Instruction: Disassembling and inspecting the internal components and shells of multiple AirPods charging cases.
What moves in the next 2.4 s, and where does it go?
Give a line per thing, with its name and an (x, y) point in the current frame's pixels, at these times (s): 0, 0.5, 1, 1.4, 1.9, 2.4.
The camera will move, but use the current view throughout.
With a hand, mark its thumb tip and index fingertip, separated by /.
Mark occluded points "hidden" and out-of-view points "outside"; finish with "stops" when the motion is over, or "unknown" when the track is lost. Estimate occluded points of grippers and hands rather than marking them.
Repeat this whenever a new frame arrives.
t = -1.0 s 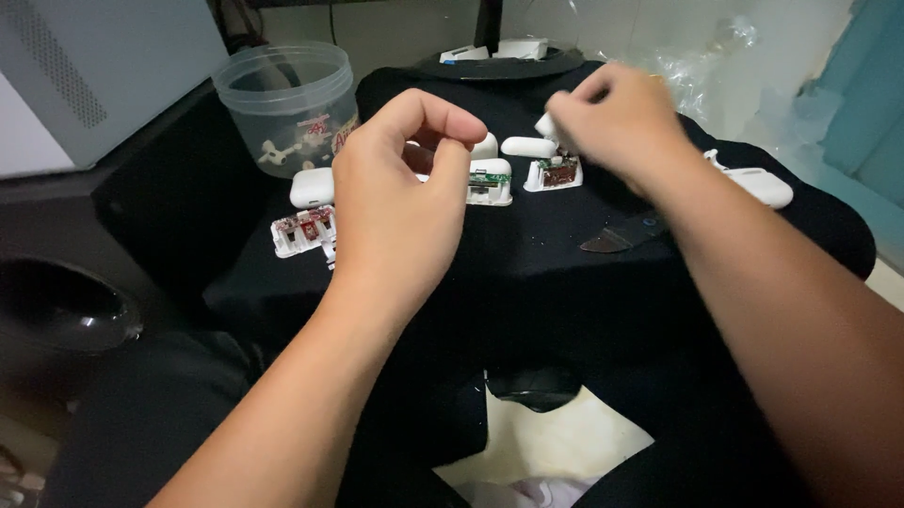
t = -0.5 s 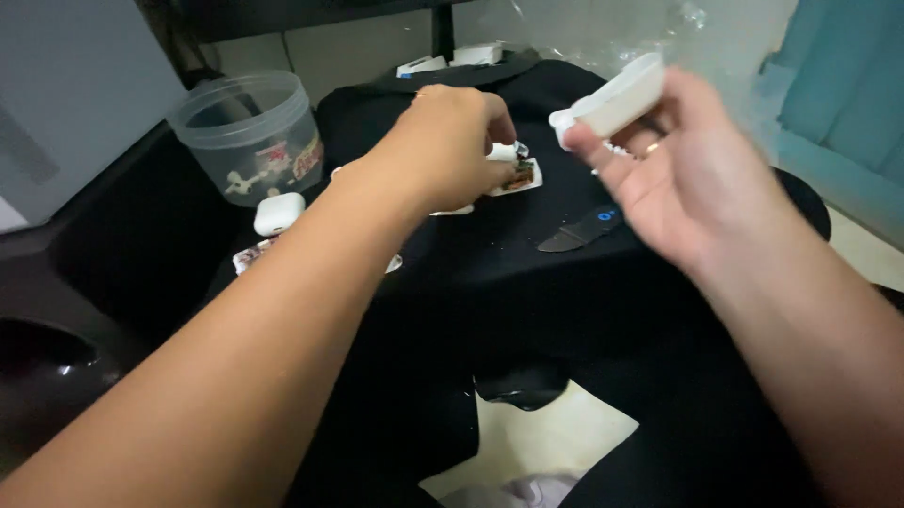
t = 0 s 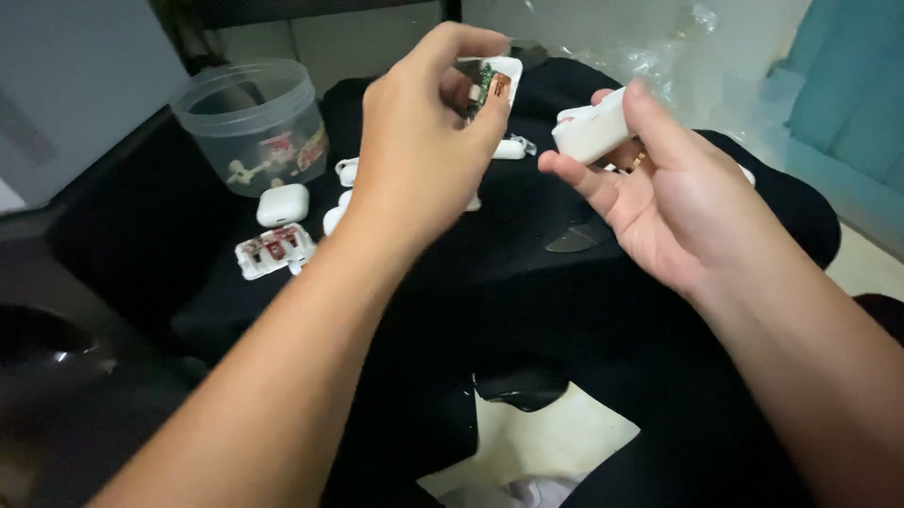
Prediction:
white charging case outer shell: (593, 127) (537, 172) (527, 179) (526, 186) (545, 167) (535, 182)
charging case insert with copper coil: (489, 89) (445, 141) (453, 149) (464, 143) (479, 133) (513, 151)
left hand: (499, 97)/(502, 50) (455, 152)/(430, 88) (447, 148)/(445, 131) (445, 147)/(453, 134) (438, 149)/(456, 137) (473, 165)/(477, 160)
right hand: (649, 90)/(590, 99) (558, 161)/(525, 144) (537, 197)/(527, 133) (525, 217)/(487, 161) (596, 130)/(499, 138) (581, 136)/(471, 164)

